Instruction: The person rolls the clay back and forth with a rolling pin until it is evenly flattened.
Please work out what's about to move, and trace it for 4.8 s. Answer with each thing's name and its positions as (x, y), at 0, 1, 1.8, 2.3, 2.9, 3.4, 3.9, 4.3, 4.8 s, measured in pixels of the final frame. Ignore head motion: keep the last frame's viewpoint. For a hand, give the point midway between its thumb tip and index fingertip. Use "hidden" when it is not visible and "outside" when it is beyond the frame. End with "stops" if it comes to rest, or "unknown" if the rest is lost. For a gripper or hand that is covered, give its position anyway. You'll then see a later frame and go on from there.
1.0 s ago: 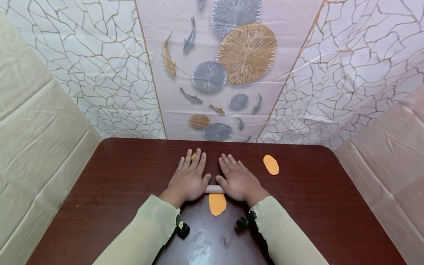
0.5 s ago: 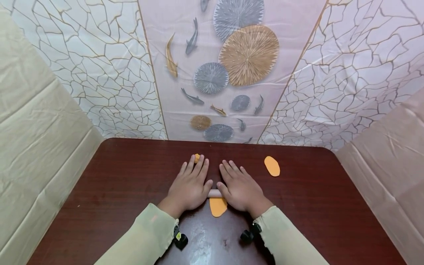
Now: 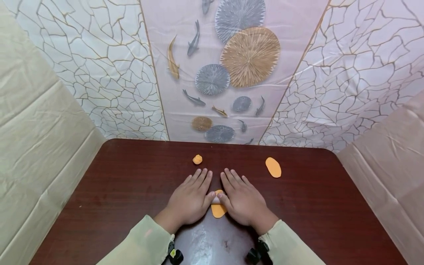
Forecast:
pale pink rolling pin: (217, 200) (218, 215) (218, 218) (218, 215) (218, 210) (217, 205) (216, 200) (218, 196) (217, 193)
left hand: (217, 182) (221, 216) (222, 224) (223, 216) (223, 205) (222, 196) (222, 185) (220, 175) (221, 168)
right hand: (224, 183) (227, 212) (226, 220) (226, 212) (225, 200) (224, 191) (224, 181) (224, 173) (223, 168)

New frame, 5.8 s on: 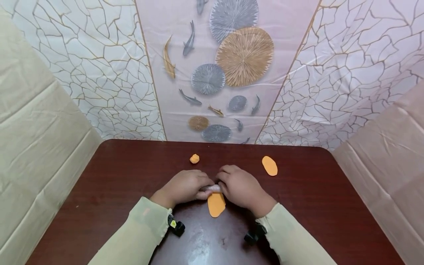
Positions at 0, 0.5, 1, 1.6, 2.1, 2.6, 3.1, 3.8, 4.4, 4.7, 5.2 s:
flat orange clay oval: (216, 204) (213, 204) (211, 203) (213, 198) (212, 194) (233, 176) (275, 151) (282, 164) stops
right hand: (221, 181) (218, 217) (218, 210) (221, 211) (224, 200) (244, 175) (282, 151) (295, 172) (252, 161) (212, 160) (200, 160)

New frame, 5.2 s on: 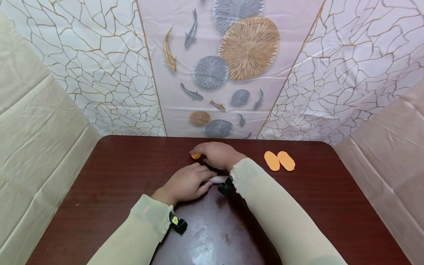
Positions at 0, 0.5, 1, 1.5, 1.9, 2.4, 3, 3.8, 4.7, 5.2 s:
pale pink rolling pin: (216, 179) (216, 180) (213, 179) (216, 179) (216, 179) (217, 180) (220, 190) stops
orange clay lump: (196, 155) (208, 158) (220, 186) (222, 194) (223, 196) stops
left hand: (218, 179) (218, 178) (218, 178) (219, 178) (219, 178) (215, 179) (219, 189) (218, 192) (222, 175) unknown
right hand: (201, 156) (212, 159) (224, 184) (223, 193) (231, 181) (232, 179) (240, 194) (238, 195) (226, 182) (226, 176)

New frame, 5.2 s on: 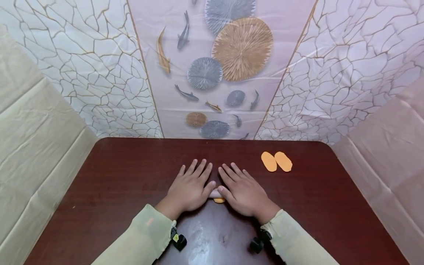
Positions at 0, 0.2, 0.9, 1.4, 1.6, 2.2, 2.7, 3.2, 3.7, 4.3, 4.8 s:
right hand: (223, 178) (223, 175) (224, 170) (224, 168) (224, 167) (224, 167) (223, 167) (223, 170) (222, 176) (220, 183) (221, 188)

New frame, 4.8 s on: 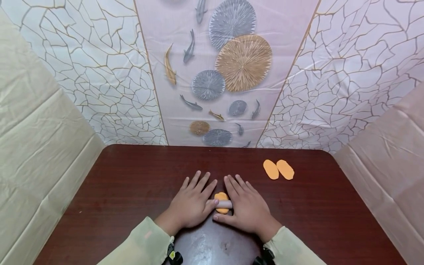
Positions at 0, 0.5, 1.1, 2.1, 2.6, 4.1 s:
left hand: (222, 189) (222, 194) (221, 199) (221, 206) stops

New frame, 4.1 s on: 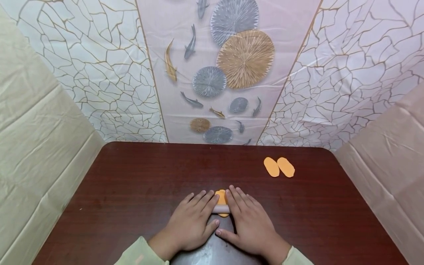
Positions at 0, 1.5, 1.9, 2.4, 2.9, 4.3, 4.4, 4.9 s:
pale pink rolling pin: (220, 209) (220, 205) (220, 202) (221, 200) (220, 198) (219, 190) stops
left hand: (223, 206) (223, 195) (223, 190) (223, 186) (221, 178) (219, 164) (218, 163) unknown
right hand: (225, 208) (225, 204) (225, 199) (225, 191) (228, 181) (228, 167) unknown

